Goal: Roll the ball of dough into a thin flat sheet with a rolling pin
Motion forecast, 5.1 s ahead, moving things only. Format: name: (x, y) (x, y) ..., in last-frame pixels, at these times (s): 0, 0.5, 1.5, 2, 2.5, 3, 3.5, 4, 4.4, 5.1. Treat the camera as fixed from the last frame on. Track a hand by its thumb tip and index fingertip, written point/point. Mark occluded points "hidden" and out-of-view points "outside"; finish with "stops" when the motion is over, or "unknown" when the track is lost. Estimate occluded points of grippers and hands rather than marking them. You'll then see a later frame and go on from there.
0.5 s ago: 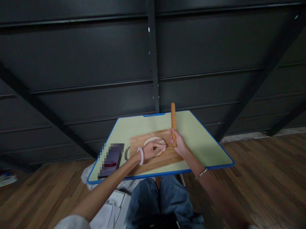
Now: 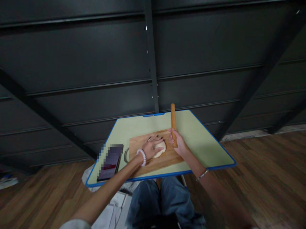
left hand: (163, 149)/(164, 141) (164, 149)/(164, 139) (165, 155)/(167, 151) (167, 154)/(165, 154) (166, 144)/(167, 138) (164, 142)/(166, 139) (165, 152)/(169, 148) (163, 150)/(167, 142) (162, 145)/(166, 141) (158, 146)/(160, 135)

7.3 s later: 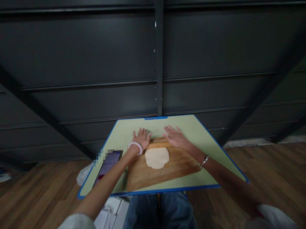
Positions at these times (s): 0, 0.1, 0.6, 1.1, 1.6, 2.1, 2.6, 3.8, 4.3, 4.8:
wooden rolling pin: (158, 145) (157, 147) (155, 154) (152, 164) (151, 158) (147, 151) (148, 151) (155, 165) (155, 157) (154, 151)
left hand: (150, 134)/(147, 131) (150, 138)/(146, 132) (150, 151)/(147, 144) (149, 175)/(148, 159) (150, 164)/(142, 151) (141, 151)/(134, 142) (142, 151)/(134, 142) (150, 172)/(153, 161) (157, 149)/(153, 141) (159, 141)/(159, 137)
right hand: (163, 136)/(163, 129) (164, 139)/(164, 131) (168, 153)/(163, 144) (171, 159)/(163, 153) (159, 149)/(153, 142) (148, 137)/(144, 132) (151, 137)/(151, 132) (175, 161)/(168, 158) (163, 153)/(160, 142) (161, 142)/(158, 137)

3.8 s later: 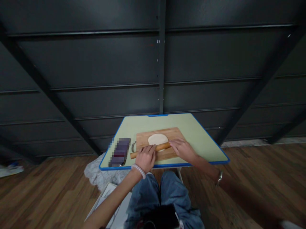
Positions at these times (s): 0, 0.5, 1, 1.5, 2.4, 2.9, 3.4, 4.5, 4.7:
wooden rolling pin: (157, 148) (157, 143) (156, 140) (156, 139) (158, 153) (157, 146) (155, 138) (156, 144) (156, 147)
left hand: (153, 152)/(155, 145) (159, 138)/(156, 132) (161, 131)/(160, 130) (158, 130)/(156, 127) (159, 156)/(156, 144) (158, 143)/(155, 134) (156, 128)/(153, 132) (157, 142)/(151, 135) (156, 150)/(152, 140)
right hand: (173, 145)/(168, 144) (164, 139)/(161, 132) (162, 133)/(160, 130) (163, 131)/(161, 127) (170, 156)/(165, 146) (165, 143)/(164, 134) (160, 129)/(160, 125) (165, 136)/(164, 129) (166, 138)/(164, 130)

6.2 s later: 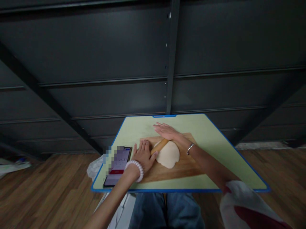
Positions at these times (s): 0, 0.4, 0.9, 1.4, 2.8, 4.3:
wooden rolling pin: (157, 149) (160, 153) (163, 157) (169, 159) (169, 140) (167, 145)
left hand: (156, 152)/(148, 142) (159, 159)/(155, 148) (160, 166)/(159, 152) (165, 172)/(163, 157) (168, 129)/(166, 126) (160, 140)/(158, 134)
right hand: (155, 131)/(152, 127) (165, 134)/(161, 130) (179, 147)/(173, 138) (192, 168)/(187, 156) (176, 130)/(176, 127) (178, 141)/(175, 135)

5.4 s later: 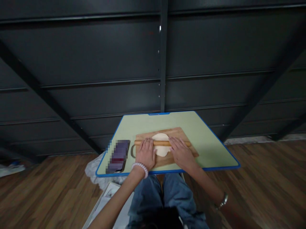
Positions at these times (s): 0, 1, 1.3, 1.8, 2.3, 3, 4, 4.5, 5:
wooden rolling pin: (163, 143) (161, 139) (159, 136) (161, 139) (162, 145) (164, 151) (157, 143) (158, 146) (161, 150)
left hand: (155, 149)/(152, 140) (153, 133)/(150, 133) (151, 124)/(149, 126) (152, 134)/(149, 129) (154, 143)/(150, 136) (153, 155)/(155, 147) (149, 139)/(145, 134) (154, 142)/(147, 137) (159, 154)/(152, 143)
right hand: (172, 148)/(168, 139) (165, 132)/(164, 128) (162, 125)/(163, 123) (165, 131)/(164, 128) (171, 144)/(167, 136) (179, 158)/(172, 148) (156, 128)/(160, 123) (164, 132)/(162, 128) (172, 142)/(167, 137)

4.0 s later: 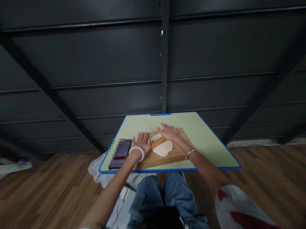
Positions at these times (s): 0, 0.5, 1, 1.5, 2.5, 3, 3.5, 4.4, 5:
wooden rolling pin: (158, 142) (159, 146) (162, 149) (164, 152) (172, 125) stops
left hand: (150, 139)/(146, 134) (155, 142)/(149, 137) (160, 153)/(153, 143) (153, 153)/(156, 149) unknown
right hand: (158, 129)/(161, 123) (165, 133)/(163, 128) (173, 142)/(168, 137) (177, 156)/(177, 150) (180, 131)/(175, 139) stops

